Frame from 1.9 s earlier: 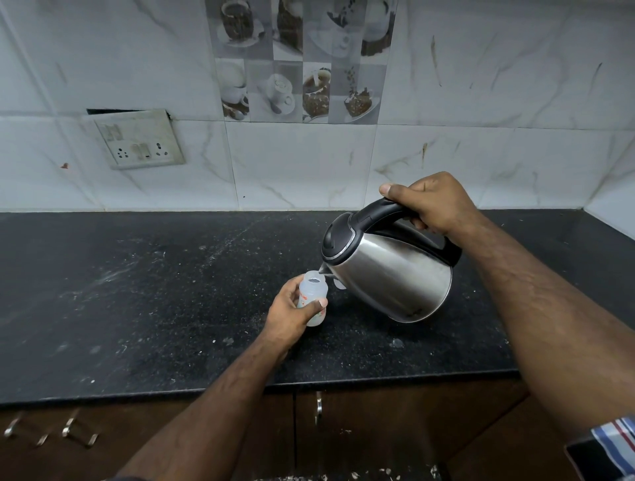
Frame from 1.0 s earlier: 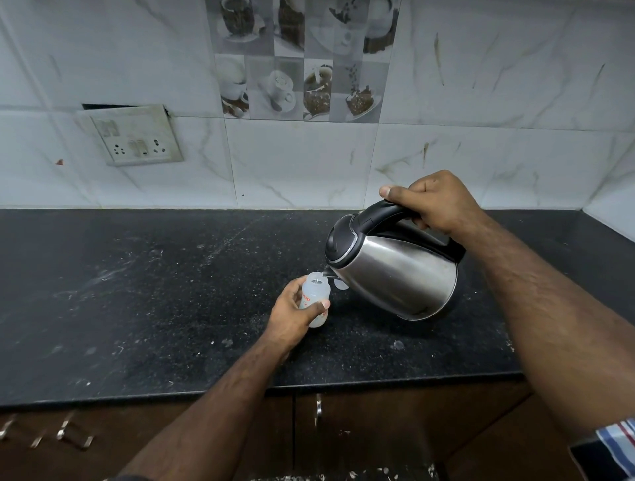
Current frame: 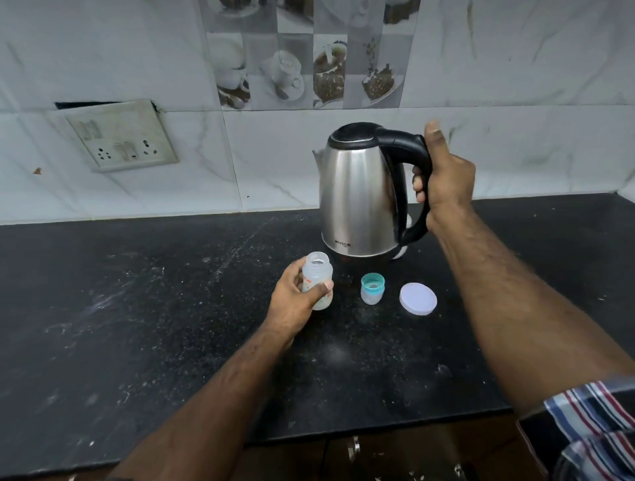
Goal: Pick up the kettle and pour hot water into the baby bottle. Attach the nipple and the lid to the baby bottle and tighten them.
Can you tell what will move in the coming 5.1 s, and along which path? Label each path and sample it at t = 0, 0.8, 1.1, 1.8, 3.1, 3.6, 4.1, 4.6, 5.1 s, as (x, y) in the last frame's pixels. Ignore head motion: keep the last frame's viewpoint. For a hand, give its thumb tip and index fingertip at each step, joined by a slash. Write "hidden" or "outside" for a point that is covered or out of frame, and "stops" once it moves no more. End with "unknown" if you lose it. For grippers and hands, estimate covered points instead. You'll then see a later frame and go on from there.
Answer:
stainless steel electric kettle: (363, 192) (328, 194) (326, 197) (329, 203) stops
translucent baby bottle: (317, 282) (322, 268) (320, 271) (339, 301) (365, 322) stops
nipple with blue screw ring: (372, 284) (372, 284) (372, 284) (372, 284) (392, 266) (379, 295) (367, 301) stops
left hand: (328, 285)/(312, 260) (331, 271)/(315, 252) (328, 274)/(312, 256) (346, 311)/(335, 284) (377, 330)/(363, 302) stops
right hand: (429, 120)/(413, 160) (333, 181)/(348, 189) (329, 192)/(343, 195) (358, 230)/(368, 223) (378, 269)/(388, 254) (375, 318)/(365, 286) (375, 318)/(354, 289) (377, 316)/(351, 297) (366, 321)/(358, 293)

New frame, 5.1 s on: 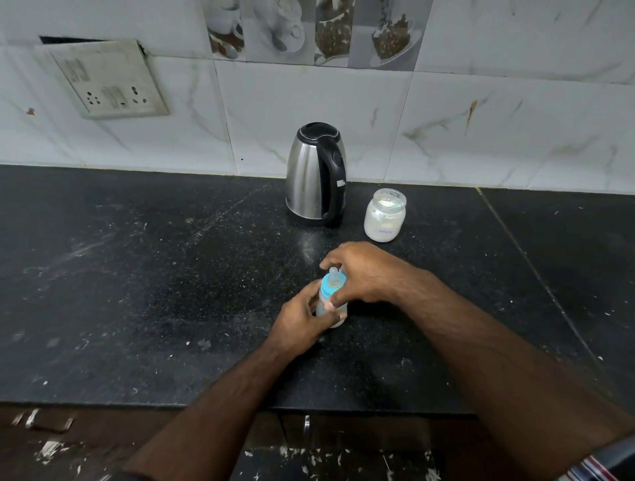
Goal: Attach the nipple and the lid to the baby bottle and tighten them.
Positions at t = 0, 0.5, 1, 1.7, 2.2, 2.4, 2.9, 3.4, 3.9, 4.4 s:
right hand: (326, 304)/(326, 274) (317, 296)/(344, 281) (333, 306)/(337, 270) (332, 302)/(319, 281) (345, 295)/(317, 287) (329, 299)/(330, 284) (321, 299)/(343, 278) (343, 308)/(319, 280) (340, 302)/(323, 281) (317, 298)/(323, 261)

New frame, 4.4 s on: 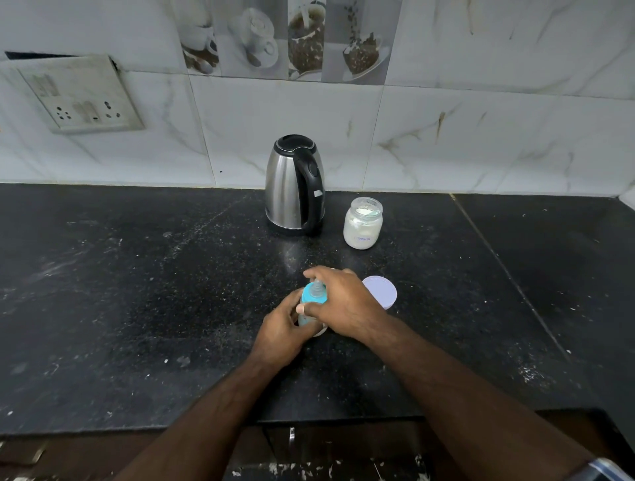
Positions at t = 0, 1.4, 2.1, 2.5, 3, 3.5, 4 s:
clear plastic bottle cap: hidden (339, 268) (320, 286) (315, 291) (313, 293) (312, 289) (312, 288)
right hand: (297, 308)/(303, 270) (335, 261)/(321, 248) (322, 304)/(302, 273) (317, 308)/(297, 276) (316, 310)/(296, 279) (305, 309)/(300, 272) (304, 307)/(301, 269)

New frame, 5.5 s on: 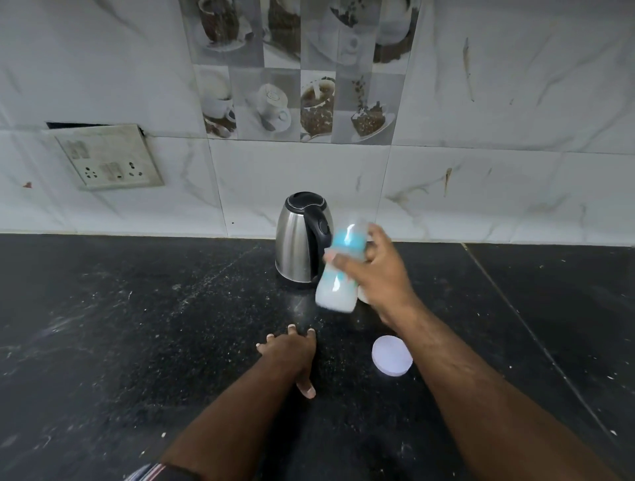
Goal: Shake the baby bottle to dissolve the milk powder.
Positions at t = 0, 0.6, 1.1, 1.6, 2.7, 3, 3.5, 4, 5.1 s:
translucent baby bottle: (339, 279) (349, 257) (344, 260) (334, 273) (325, 283) (335, 283) (350, 257) (365, 231) (372, 233)
nipple with blue screw ring: (350, 241) (367, 219) (356, 218) (335, 231) (337, 244) (345, 242) (371, 217) (394, 194) (404, 198)
clear plastic bottle cap: (354, 227) (373, 204) (361, 202) (336, 211) (342, 226) (348, 226) (380, 201) (405, 180) (418, 183)
right hand: (327, 258)/(349, 230) (331, 246)/(346, 231) (331, 239)/(345, 220) (305, 258)/(348, 190) (313, 256)/(345, 208) (320, 257)/(351, 217) (342, 233)/(361, 215) (354, 211)/(373, 200) (369, 203)/(383, 199)

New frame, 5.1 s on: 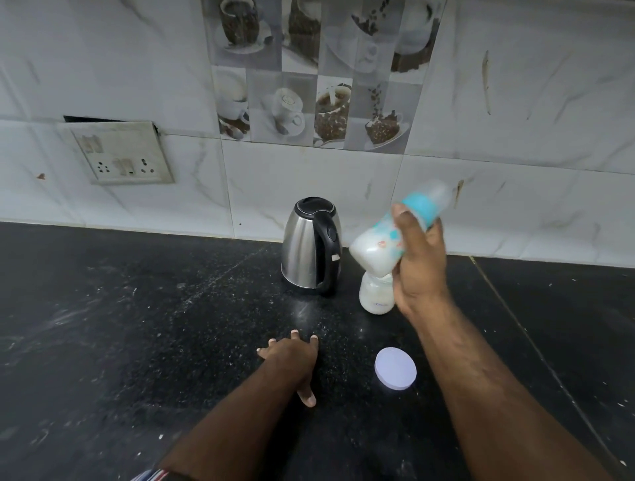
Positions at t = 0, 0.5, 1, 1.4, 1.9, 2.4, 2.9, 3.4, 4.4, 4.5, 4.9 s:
translucent baby bottle: (384, 244) (385, 245) (375, 248) (343, 285) (354, 273) (371, 267) (377, 264) (374, 264) (353, 292) (384, 254) (346, 306)
nipple with blue screw ring: (419, 210) (420, 209) (409, 215) (360, 245) (384, 239) (407, 241) (412, 238) (409, 235) (373, 257) (422, 231) (360, 270)
clear plastic bottle cap: (434, 196) (435, 195) (423, 201) (368, 228) (396, 226) (420, 231) (426, 227) (423, 224) (382, 242) (438, 221) (368, 252)
right hand: (383, 214)/(396, 210) (381, 216)/(392, 214) (377, 221)/(389, 217) (340, 249)/(356, 235) (354, 242)/(365, 235) (366, 244)/(380, 240) (375, 242)/(386, 241) (373, 243)/(380, 241) (344, 261)/(360, 250) (376, 235)/(390, 230) (337, 274)/(355, 257)

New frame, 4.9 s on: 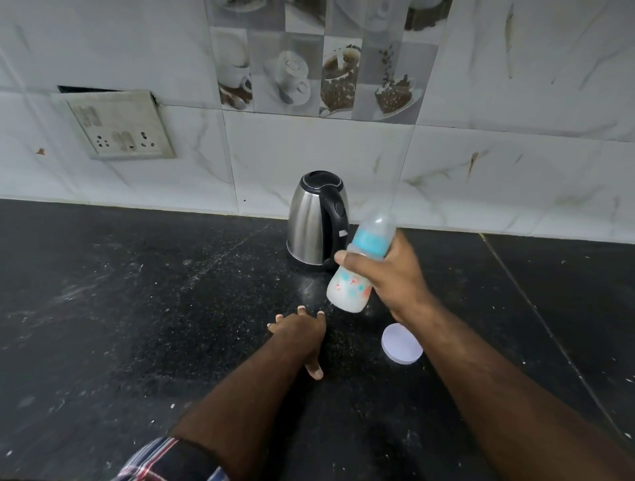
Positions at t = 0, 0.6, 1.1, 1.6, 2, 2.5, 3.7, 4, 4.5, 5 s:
translucent baby bottle: (355, 281) (363, 259) (347, 292) (357, 257) (371, 267) (370, 238) (347, 285) (351, 275) (345, 286) (360, 257)
nipple with blue screw ring: (370, 244) (389, 222) (357, 256) (385, 220) (385, 229) (397, 200) (356, 248) (367, 237) (357, 247) (389, 223)
clear plastic bottle cap: (378, 226) (400, 204) (363, 237) (397, 203) (389, 214) (410, 184) (363, 229) (375, 220) (364, 229) (400, 210)
right hand: (346, 249)/(365, 232) (355, 229)/(373, 219) (328, 266)/(350, 240) (350, 227)/(364, 220) (355, 227)/(354, 241) (355, 224)/(381, 207) (326, 266)/(352, 235) (332, 259)/(359, 232) (330, 261)/(353, 237) (343, 244)/(361, 230)

